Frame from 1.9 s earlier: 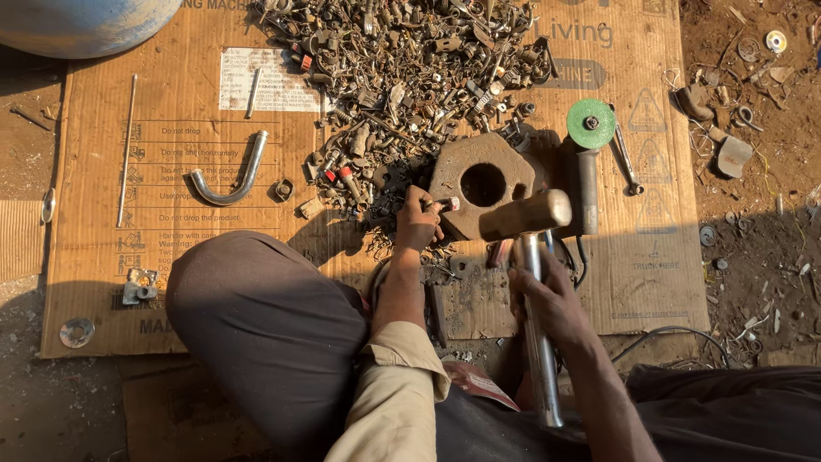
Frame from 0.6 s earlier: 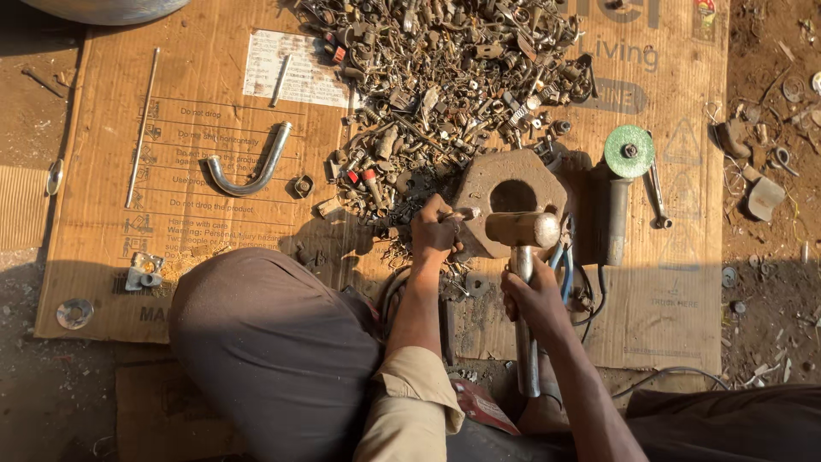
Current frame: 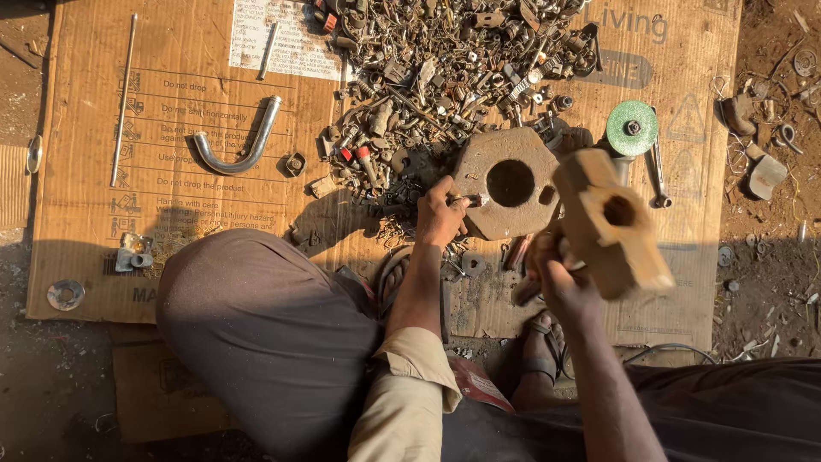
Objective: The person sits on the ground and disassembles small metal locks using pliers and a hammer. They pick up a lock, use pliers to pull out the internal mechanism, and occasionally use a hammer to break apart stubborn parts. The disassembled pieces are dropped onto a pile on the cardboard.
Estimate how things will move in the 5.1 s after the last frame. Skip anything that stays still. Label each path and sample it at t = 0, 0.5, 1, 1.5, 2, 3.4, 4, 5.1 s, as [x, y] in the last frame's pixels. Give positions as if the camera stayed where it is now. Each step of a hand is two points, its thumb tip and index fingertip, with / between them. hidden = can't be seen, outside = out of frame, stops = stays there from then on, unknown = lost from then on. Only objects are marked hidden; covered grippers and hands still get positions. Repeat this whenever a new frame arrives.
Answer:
steel-handled hammer: [590, 237] [580, 222] [527, 225] [519, 232] [669, 243] [484, 280] [511, 299] [511, 299]
blue-handled pliers: [561, 233] [561, 233] [561, 233] [561, 233] [561, 233] [561, 233] [561, 233] [552, 205]
small brass fitting with stem: [467, 200] [466, 194] [469, 195] [470, 196] [471, 201] [513, 159] [571, 228] [553, 158]
left hand: [465, 198]/[456, 200] [467, 197]/[457, 192] [471, 198]/[466, 198] [472, 203]/[470, 195] [472, 202]/[464, 200] [509, 155]/[507, 144] [565, 240]/[580, 210] [570, 177]/[558, 157]
right hand: [539, 240]/[544, 237] [544, 245]/[559, 249] [509, 246]/[508, 243] [509, 244]/[516, 233] [601, 248]/[609, 249] [484, 292]/[485, 278] [632, 243]/[586, 265] [529, 235]/[574, 220]

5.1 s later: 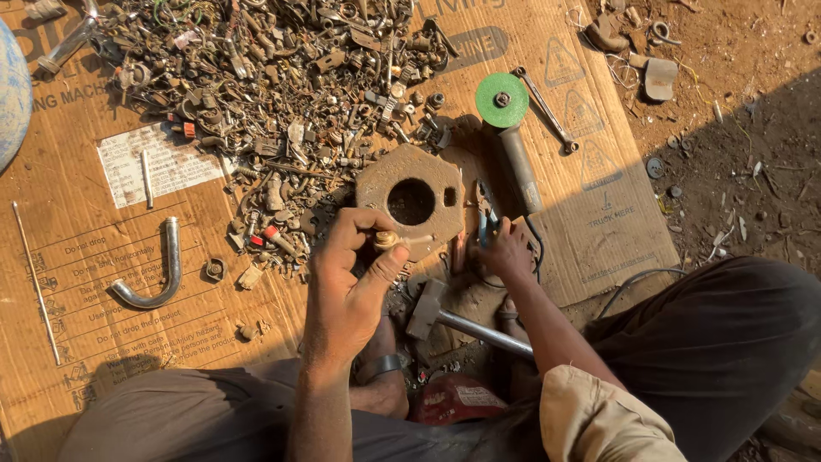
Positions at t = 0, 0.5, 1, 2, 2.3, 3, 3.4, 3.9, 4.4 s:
blue-handled pliers: [486, 216] [466, 269] [457, 384] [447, 409] [454, 382] [471, 328] [465, 328] [465, 319] [462, 329]
small brass fitting with stem: [386, 240] [378, 272] [360, 328] [381, 339] [386, 325] [397, 296] [377, 289] [378, 282] [364, 306]
left hand: [407, 251]/[393, 235] [366, 255]/[388, 243] [335, 296]/[373, 291] [368, 303]/[394, 300] [397, 294]/[396, 293] [399, 299]/[413, 269] [389, 285]/[382, 234] [394, 282]/[382, 258] [376, 307]/[388, 264]
right hand: [476, 254]/[511, 222] [499, 337]/[455, 290] outside/[460, 392] outside/[423, 442] outside/[442, 404] [494, 382]/[473, 298] [486, 365]/[470, 297] [480, 337]/[478, 296] [481, 351]/[473, 300]

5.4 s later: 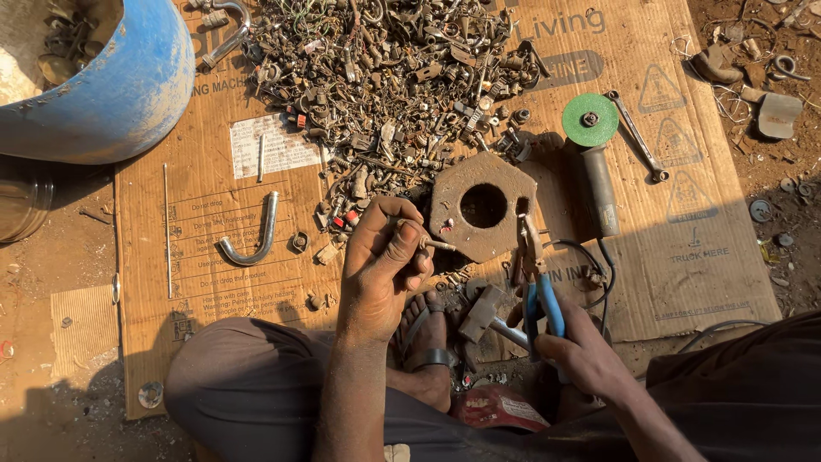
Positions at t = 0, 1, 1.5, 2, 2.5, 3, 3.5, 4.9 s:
blue-handled pliers: [536, 278] [489, 347] [485, 343] [486, 338] [482, 343] [481, 345] [481, 346] [494, 349]
small brass fitting with stem: [425, 240] [444, 264] [453, 268] hidden hidden hidden hidden hidden
left hand: [408, 223]/[416, 222] [435, 243]/[450, 239] [452, 244]/[461, 250] [460, 237]/[470, 244] [456, 246]/[464, 252] [456, 246]/[464, 252] [459, 248]/[467, 254] [472, 234]/[467, 255]
right hand: [540, 346]/[534, 295] [561, 413]/[469, 381] [538, 419]/[473, 383] [538, 420]/[464, 358] [517, 431]/[463, 355] [521, 432]/[453, 363] [522, 446]/[454, 377] [511, 439]/[474, 359]

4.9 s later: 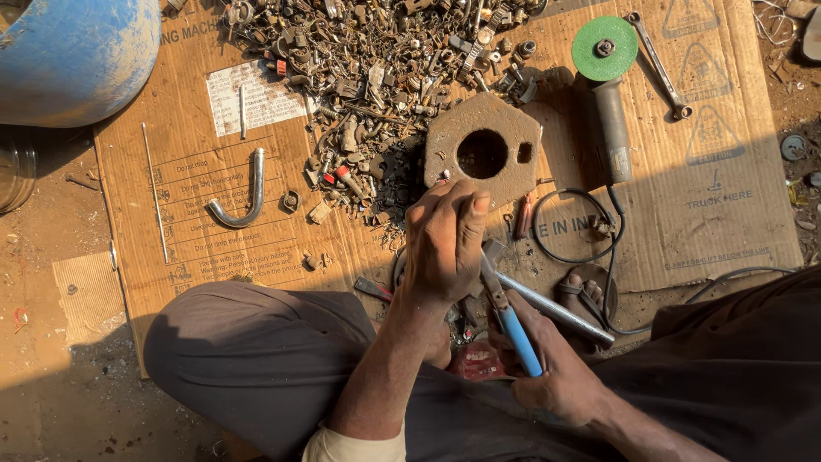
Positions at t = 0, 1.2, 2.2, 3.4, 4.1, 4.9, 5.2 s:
blue-handled pliers: [505, 312] [517, 276] [534, 264] [528, 267] [524, 266] [518, 255] [511, 249]
small brass fitting with stem: hidden [449, 228] [471, 214] [464, 221] [445, 216] [123, 123] [203, 149]
left hand: [472, 196]/[469, 218] [461, 210]/[458, 172] [474, 234]/[459, 173] [475, 230]/[481, 190] [448, 203]/[453, 205] [145, 71]/[152, 59] outside
right hand: [523, 403]/[485, 323] [538, 329]/[533, 253] [551, 320]/[550, 247] [547, 322]/[546, 246] [539, 318]/[541, 240] [527, 314]/[537, 240] [523, 303]/[524, 248]

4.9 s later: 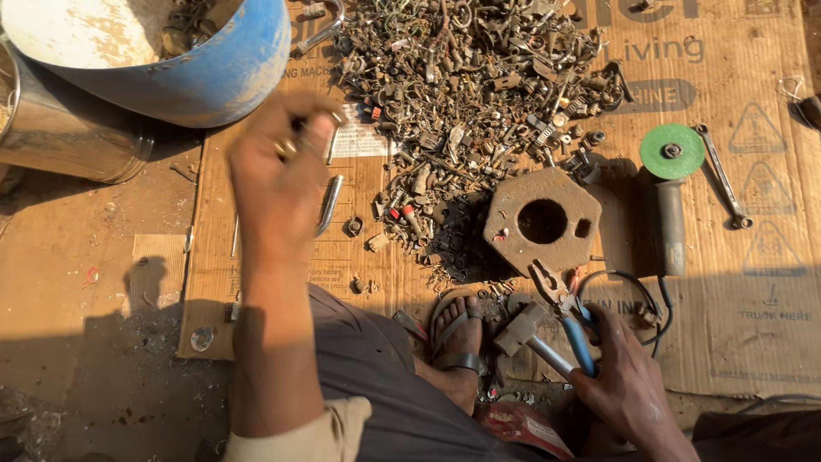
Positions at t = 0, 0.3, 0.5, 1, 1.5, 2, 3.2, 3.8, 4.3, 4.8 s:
blue-handled pliers: [568, 312] [561, 305] [546, 322] [526, 349] [530, 345] [534, 354] [530, 360] [554, 332] [547, 331] [559, 331]
small brass fitting with stem: [308, 131] [351, 160] [376, 177] [485, 233] [497, 246] [498, 252] [495, 248] [508, 241] [513, 247] [519, 239]
left hand: [335, 97]/[342, 90] outside/[172, 4] [351, 140]/[369, 158] [464, 211]/[473, 210] [478, 228]/[485, 226] [471, 232]/[479, 233] [492, 213]/[501, 233] [527, 252]/[517, 224] [537, 248]/[535, 216] [523, 237]/[522, 195]
right hand: [570, 372]/[590, 301] [566, 361]/[573, 308] [563, 384]/[548, 335] [575, 427]/[501, 361] [577, 427]/[504, 368] [590, 461]/[505, 397] outside/[505, 391] [558, 384]/[564, 305] [569, 383]/[561, 305] [572, 382]/[568, 304]

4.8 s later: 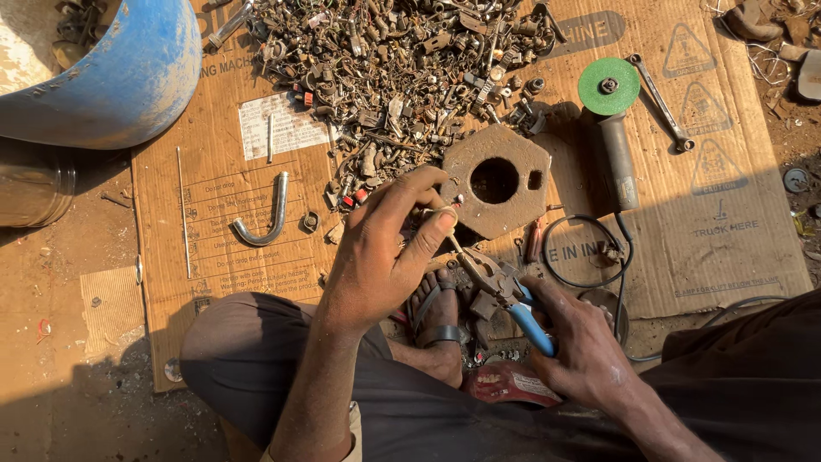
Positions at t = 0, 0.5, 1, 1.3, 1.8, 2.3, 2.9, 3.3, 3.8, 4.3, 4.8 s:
blue-handled pliers: [512, 299] [509, 298] [513, 294] [507, 305] [514, 304] [525, 303] [512, 306] [518, 301] [516, 316] [521, 308] [528, 310]
small brass fitting with stem: [445, 218] [436, 226] [445, 215] [433, 229] [437, 213] [455, 213] [445, 212] [455, 203] [442, 223] [444, 216] [446, 233]
left hand: [447, 215]/[442, 172] [459, 239]/[461, 195] [433, 240]/[436, 191] [451, 234]/[463, 200] [428, 228]/[439, 188] [435, 222]/[456, 180] [463, 219]/[426, 226] [430, 201]/[428, 176] [413, 234]/[443, 203] [411, 213]/[447, 196] [441, 209]/[467, 208]
right hand: [531, 346]/[516, 271] [535, 343]/[514, 274] [536, 344]/[519, 275] [535, 353]/[510, 283] [540, 369]/[524, 280] [544, 370]/[536, 283] [542, 378]/[523, 294] [544, 379]/[520, 295] [546, 393]/[514, 300] [551, 382]/[529, 320] [552, 379]/[512, 309]

